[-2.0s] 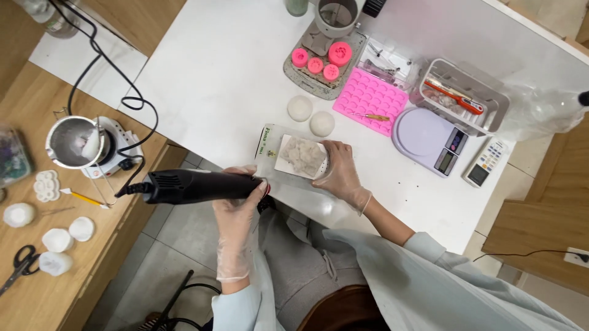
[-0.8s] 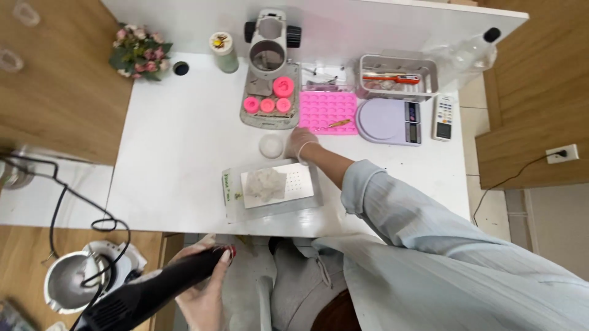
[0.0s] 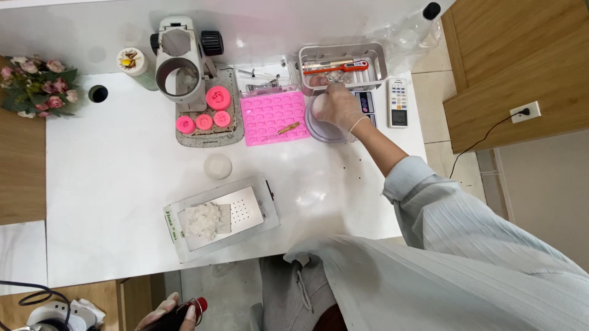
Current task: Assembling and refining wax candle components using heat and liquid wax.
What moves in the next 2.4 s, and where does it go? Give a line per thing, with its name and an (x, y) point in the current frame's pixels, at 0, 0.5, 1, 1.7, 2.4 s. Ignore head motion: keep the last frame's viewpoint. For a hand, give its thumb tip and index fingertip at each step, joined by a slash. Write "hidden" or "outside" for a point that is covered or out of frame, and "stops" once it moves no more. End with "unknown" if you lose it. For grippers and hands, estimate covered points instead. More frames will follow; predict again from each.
black heat gun with red nozzle: (177, 318) outside outside (165, 320) (136, 283)
white wax ball: (218, 166) (218, 166) (222, 167) (355, 131) (337, 123)
right hand: (319, 116)/(328, 90) (253, 161)/(241, 130) (227, 183)/(216, 161) (348, 142)/(359, 113) (279, 180)/(276, 160)

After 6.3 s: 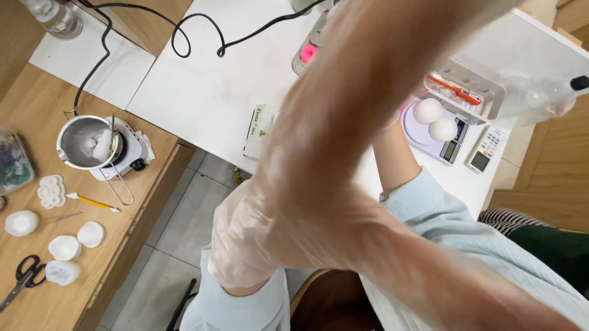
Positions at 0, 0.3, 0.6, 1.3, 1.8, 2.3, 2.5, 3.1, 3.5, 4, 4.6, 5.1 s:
black heat gun with red nozzle: hidden (345, 73) (330, 77) (315, 89) (308, 80) (279, 65) (270, 65) (272, 77) (271, 77) (270, 76) (256, 78) (220, 122)
right hand: (387, 11)/(358, 18) (392, 21)/(352, 34) (378, 30)/(337, 46) (336, 45)/(315, 63) (332, 44)/(309, 48) (287, 12)/(276, 36) (267, 15)/(261, 37) (255, 28)/(254, 52) (252, 30)/(255, 53) (252, 34)/(254, 53) (230, 38)/(235, 62) (159, 110)/(192, 122)

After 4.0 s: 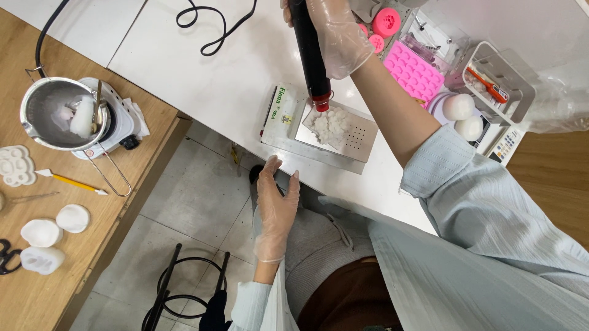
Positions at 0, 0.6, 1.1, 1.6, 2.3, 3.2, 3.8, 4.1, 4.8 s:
black heat gun with red nozzle: (309, 51) (294, 53) (240, 108) (238, 120) (240, 121) (238, 149) (328, 214) (392, 191) (436, 147)
left hand: (296, 175)/(273, 158) (293, 175)/(270, 159) (277, 187)/(255, 173) (268, 194)/(246, 183) (269, 196)/(246, 185) (263, 202)/(242, 190) (271, 204)/(255, 194) (289, 187)/(281, 175) (322, 145)/(316, 118)
right hand: outside/(290, 13) outside/(266, 24) (160, 87)/(200, 102) (159, 111)/(192, 120) (162, 116)/(199, 122) (168, 163)/(216, 162) (316, 272)/(305, 240) (360, 222)/(382, 213) (501, 145)/(487, 150)

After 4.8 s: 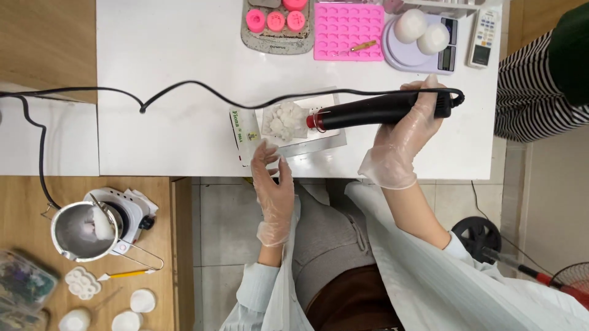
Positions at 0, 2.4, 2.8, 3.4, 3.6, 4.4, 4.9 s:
black heat gun with red nozzle: (379, 109) hidden (251, 49) (246, 46) (240, 46) (185, 112) (176, 92)
left hand: (284, 160)/(266, 140) (254, 175)/(235, 157) (242, 192)/(222, 177) (243, 192)/(221, 179) (243, 194)/(222, 182) (251, 218)/(236, 209) (255, 215)/(245, 206)

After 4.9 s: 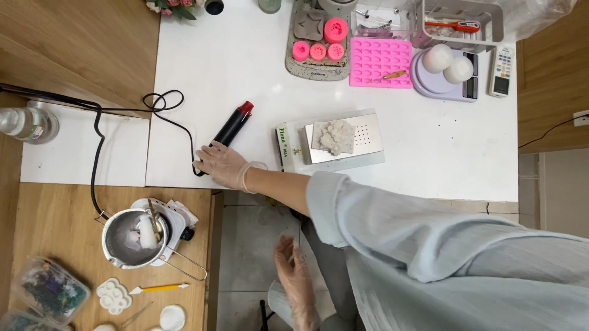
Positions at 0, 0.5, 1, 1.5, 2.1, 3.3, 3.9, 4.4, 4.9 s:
black heat gun with red nozzle: (226, 134) (255, 133) stops
white wax flower candle: (336, 137) (336, 137) (346, 139) (341, 136) (352, 136) (531, 90) outside outside outside
left hand: (295, 247)/(284, 238) (317, 202)/(303, 189) (339, 200)/(323, 187) (344, 200)/(330, 189) (356, 193)/(349, 180) (542, 68)/(550, 23) outside outside outside
right hand: (214, 174)/(201, 166) (380, 132)/(375, 118) (362, 136)/(362, 129) (355, 134)/(359, 131) (366, 129)/(369, 125) outside outside outside outside

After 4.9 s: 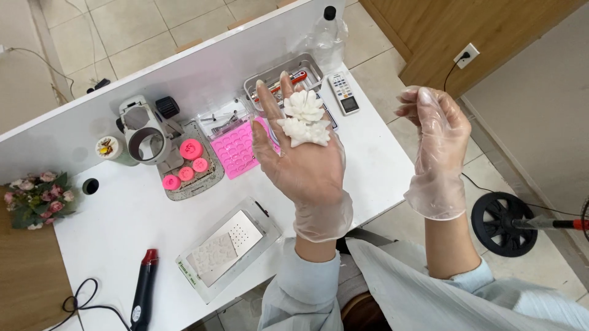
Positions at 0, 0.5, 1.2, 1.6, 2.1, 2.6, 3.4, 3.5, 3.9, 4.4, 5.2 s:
white wax flower candle: (305, 119) (308, 120) (313, 118) (313, 119) (329, 125) (331, 123) (312, 105) (306, 98) (291, 50) (284, 6) (279, 115)
left hand: (255, 123)/(265, 81) (252, 128)/(267, 95) (251, 125)/(263, 66) (262, 134)/(262, 78) (293, 132)/(290, 86) (312, 127)/(312, 89) (284, 114)/(294, 90) (276, 104)/(286, 83) (244, 54)/(269, 27) (230, 40)/(263, 12) (267, 124)/(249, 108)
right hand: (424, 92)/(413, 95) (400, 129)/(394, 128) (351, 160)/(351, 126) (360, 132)/(358, 100) (373, 116)/(364, 89) (379, 109)/(369, 85) (356, 108)/(351, 71) (347, 102)/(341, 57) (315, 33)/(302, 20) outside (298, 83)/(283, 88)

